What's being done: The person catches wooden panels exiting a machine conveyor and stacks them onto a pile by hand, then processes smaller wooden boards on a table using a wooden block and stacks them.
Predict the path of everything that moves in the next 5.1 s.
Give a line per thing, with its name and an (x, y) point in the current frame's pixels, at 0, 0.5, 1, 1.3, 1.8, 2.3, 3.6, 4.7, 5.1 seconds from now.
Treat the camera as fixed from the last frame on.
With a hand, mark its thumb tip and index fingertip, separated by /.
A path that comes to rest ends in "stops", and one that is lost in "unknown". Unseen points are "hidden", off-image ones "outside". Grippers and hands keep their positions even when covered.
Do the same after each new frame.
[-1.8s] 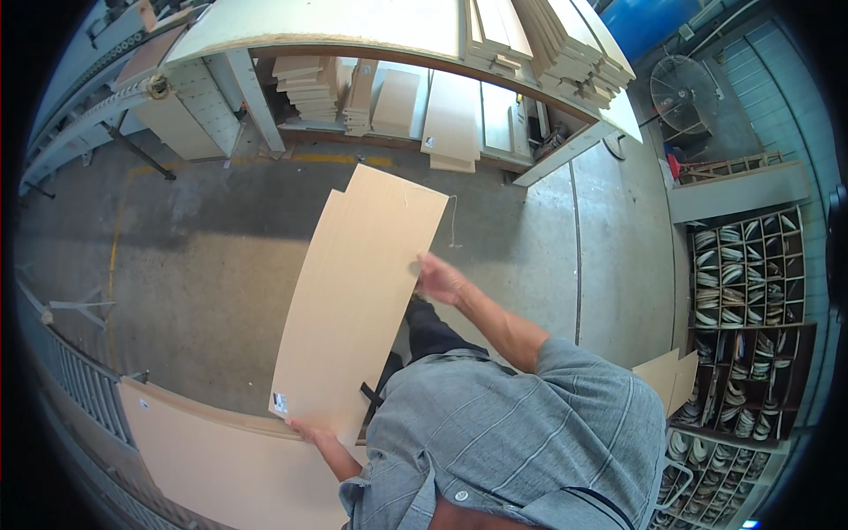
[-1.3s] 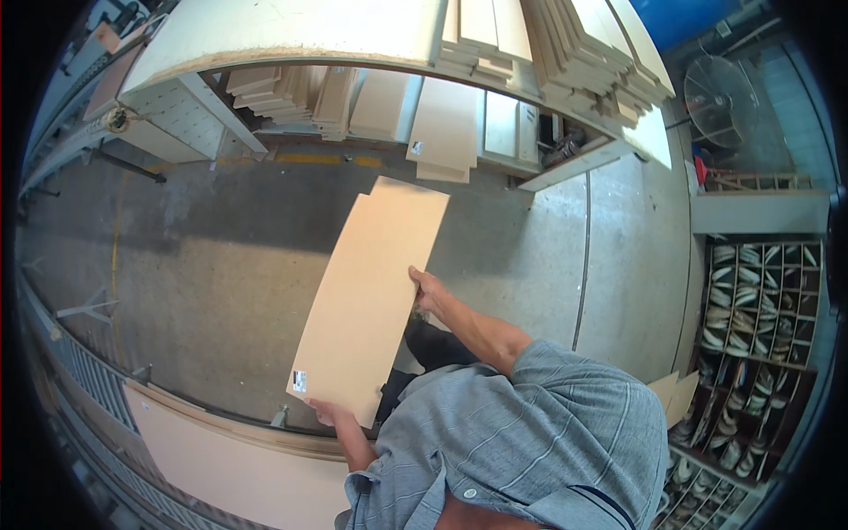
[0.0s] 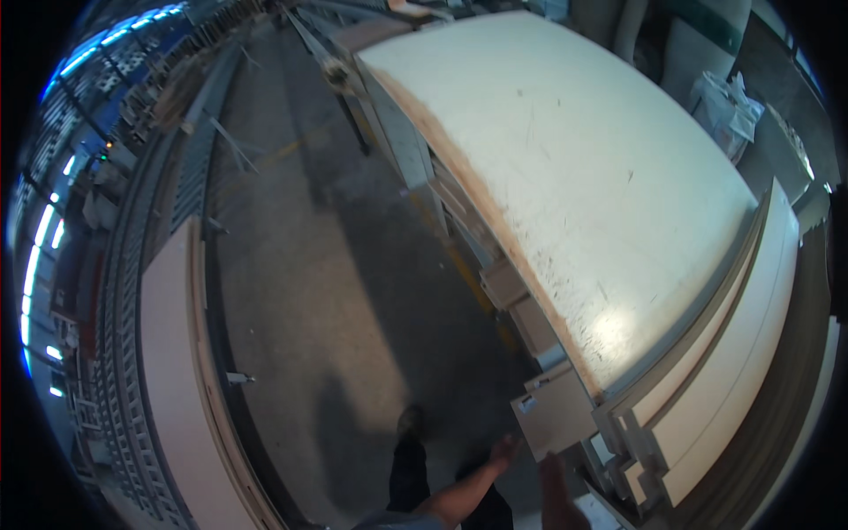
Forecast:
left hand: (525, 440)/(517, 438) (400, 434)/(399, 438) (329, 382)/(332, 386) (322, 343)/(327, 347) (287, 320)/(288, 322) (255, 252)/(257, 253) (259, 169)/(259, 171) (270, 154)/(271, 157) (270, 151)/(271, 154)
right hand: (559, 452)/(557, 454) (516, 444)/(513, 443) (492, 388)/(495, 390) (474, 371)/(481, 374) (362, 236)/(365, 233) (333, 214)/(339, 211) (292, 144)/(297, 145) (301, 147)/(301, 150) (313, 158)/(312, 159)

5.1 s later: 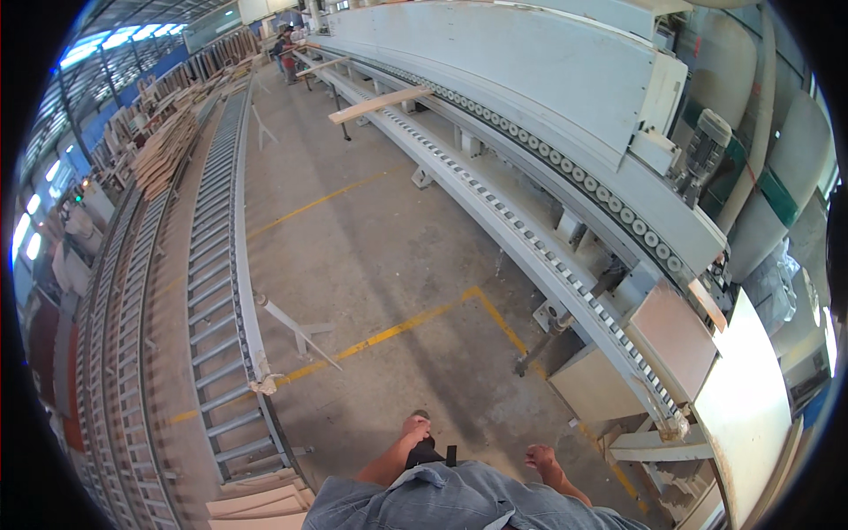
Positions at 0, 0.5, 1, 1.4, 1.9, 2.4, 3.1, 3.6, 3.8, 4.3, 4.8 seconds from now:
left hand: (430, 421)/(430, 423) (405, 389)/(405, 391) (405, 389)/(404, 391) (414, 384)/(413, 387) (453, 387)/(448, 392) (538, 470)/(536, 469) outside outside outside outside/(688, 521) outside
right hand: (530, 448)/(527, 450) (500, 416)/(498, 418) (505, 418)/(503, 420) (515, 409)/(513, 410) (510, 476)/(508, 478) outside outside unknown

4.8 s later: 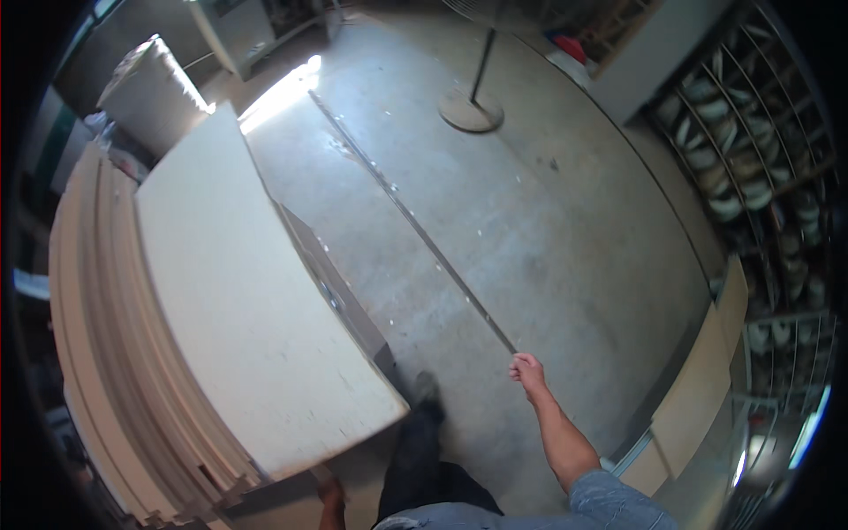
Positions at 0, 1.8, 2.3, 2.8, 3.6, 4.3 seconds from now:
wooden block with blade: hidden (108, 236) (62, 321) hidden (126, 510) (86, 429)
left hand: (338, 473)/(338, 476) (119, 211)/(122, 216) (79, 325)/(78, 334) (97, 425)/(100, 439) (118, 490)/(130, 504) (88, 417)/(91, 431)
right hand: (517, 361)/(514, 361) (114, 221)/(117, 229) (64, 313)/(66, 317) unknown

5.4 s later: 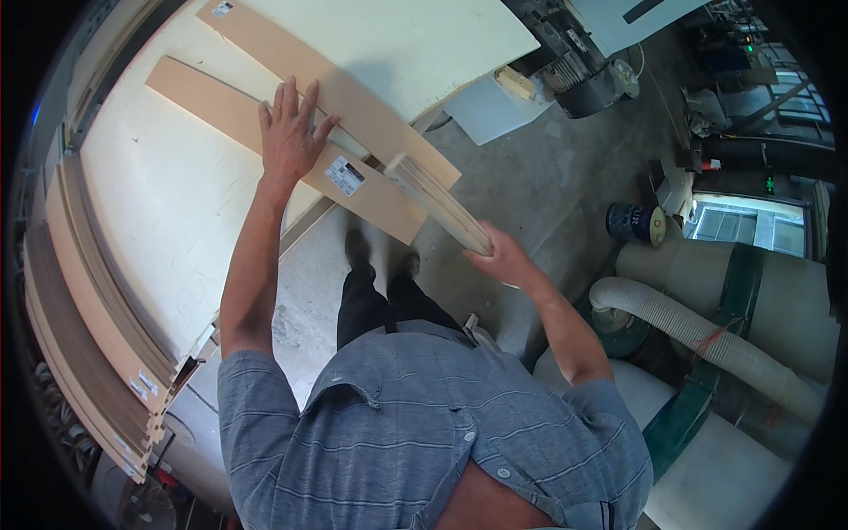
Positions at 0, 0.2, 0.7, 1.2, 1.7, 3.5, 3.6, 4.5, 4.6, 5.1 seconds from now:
wooden block with blade: (443, 208) (475, 237) (442, 109) (351, 153) (149, 231) outside outside outside outside (312, 49)
narrow labeled wooden board: (286, 143) (293, 145) (295, 134) (252, 157) (96, 265) hidden hidden hidden hidden hidden
narrow labeled wooden board: (337, 90) (337, 90) (337, 90) (233, 147) (62, 278) hidden hidden hidden hidden hidden
narrow labeled wooden board: hidden hidden hidden hidden hidden outside outside outside outside (234, 69)
narrow labeled wooden board: hidden hidden hidden hidden hidden outside outside outside outside (289, 66)
left hand: (333, 118)/(314, 84) (342, 120)/(324, 84) (319, 169)/(277, 172) (320, 225)/(300, 224) (158, 317)/(150, 312) outside outside outside outside (278, 111)/(257, 89)
right hand: (470, 255)/(472, 230) (508, 284)/(507, 256) (446, 143)/(452, 121) (349, 190)/(347, 161) (157, 269)/(160, 241) outside outside outside outside (305, 66)/(321, 49)

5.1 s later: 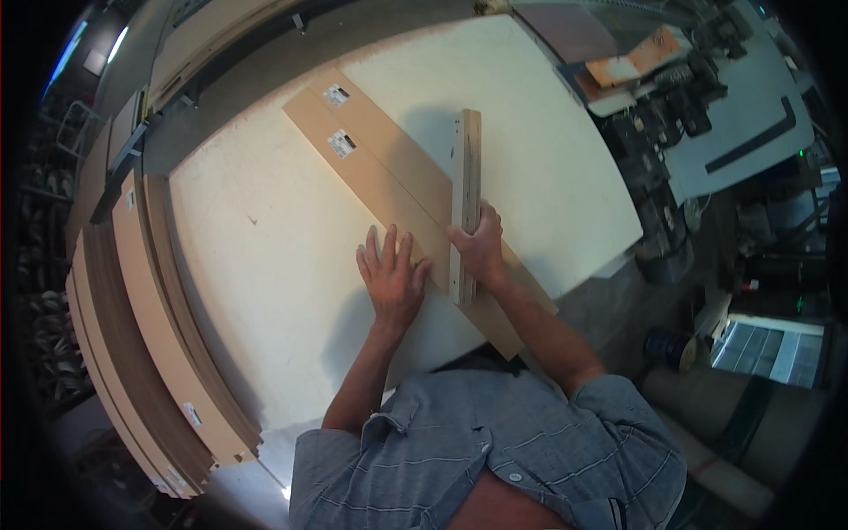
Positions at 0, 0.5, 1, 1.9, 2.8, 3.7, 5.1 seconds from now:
wooden block with blade: (465, 207) (483, 265) (548, 370) (545, 415) (481, 333) (279, 390) (221, 390)
narrow labeled wooden board: (398, 219) (410, 280) (415, 295) (411, 297) (388, 309) (194, 366) (164, 358)
narrow labeled wooden board: (424, 189) (429, 229) (429, 229) (438, 249) (419, 270) (216, 338) (167, 357)
left hand: (425, 264)/(409, 237) (429, 282)/(408, 248) (417, 291)/(408, 259) (460, 281)/(447, 248) (431, 387)/(403, 372) (239, 425)/(225, 412) (192, 386)/(170, 379)
right hand: (457, 226)/(471, 207) (478, 289)/(482, 267) (541, 402)/(546, 381) (557, 437)/(558, 413) (477, 357)/(481, 332) (271, 414)/(272, 383) (219, 412)/(221, 386)

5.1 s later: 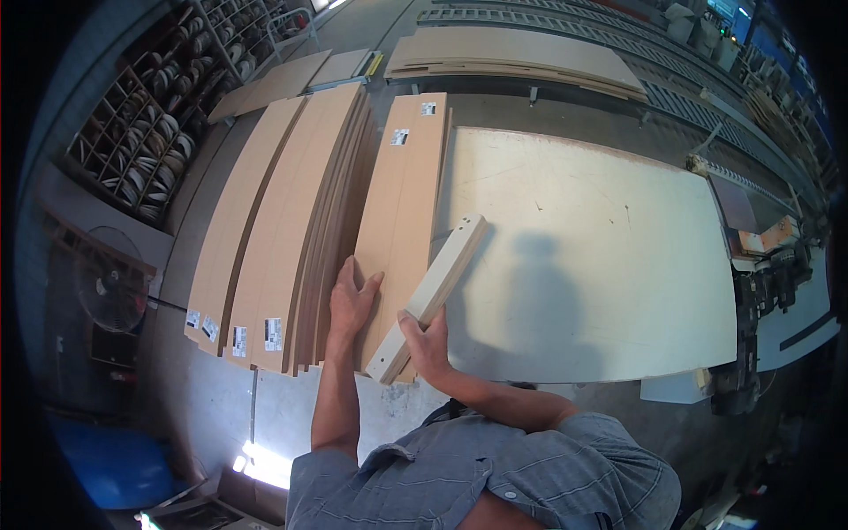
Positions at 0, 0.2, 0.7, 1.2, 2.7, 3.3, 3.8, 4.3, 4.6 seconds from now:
wooden block with blade: (427, 298) (429, 296) (412, 303) (560, 274) (651, 234) (682, 234) stops
narrow labeled wooden board: (386, 232) (379, 232) (368, 231) (416, 185) stops
narrow labeled wooden board: (417, 228) (411, 230) (398, 232) (415, 191) stops
left hand: (377, 277)/(347, 257) (375, 276)/(347, 258) (369, 276)/(341, 260) (439, 263)/(415, 234) (605, 221)/(598, 207) (615, 224)/(607, 211) stops
right hand: (405, 315)/(422, 296) (407, 314)/(421, 298) (401, 323)/(414, 306) (560, 284)/(553, 272) (652, 238)/(641, 232) (685, 240)/(675, 235) stops

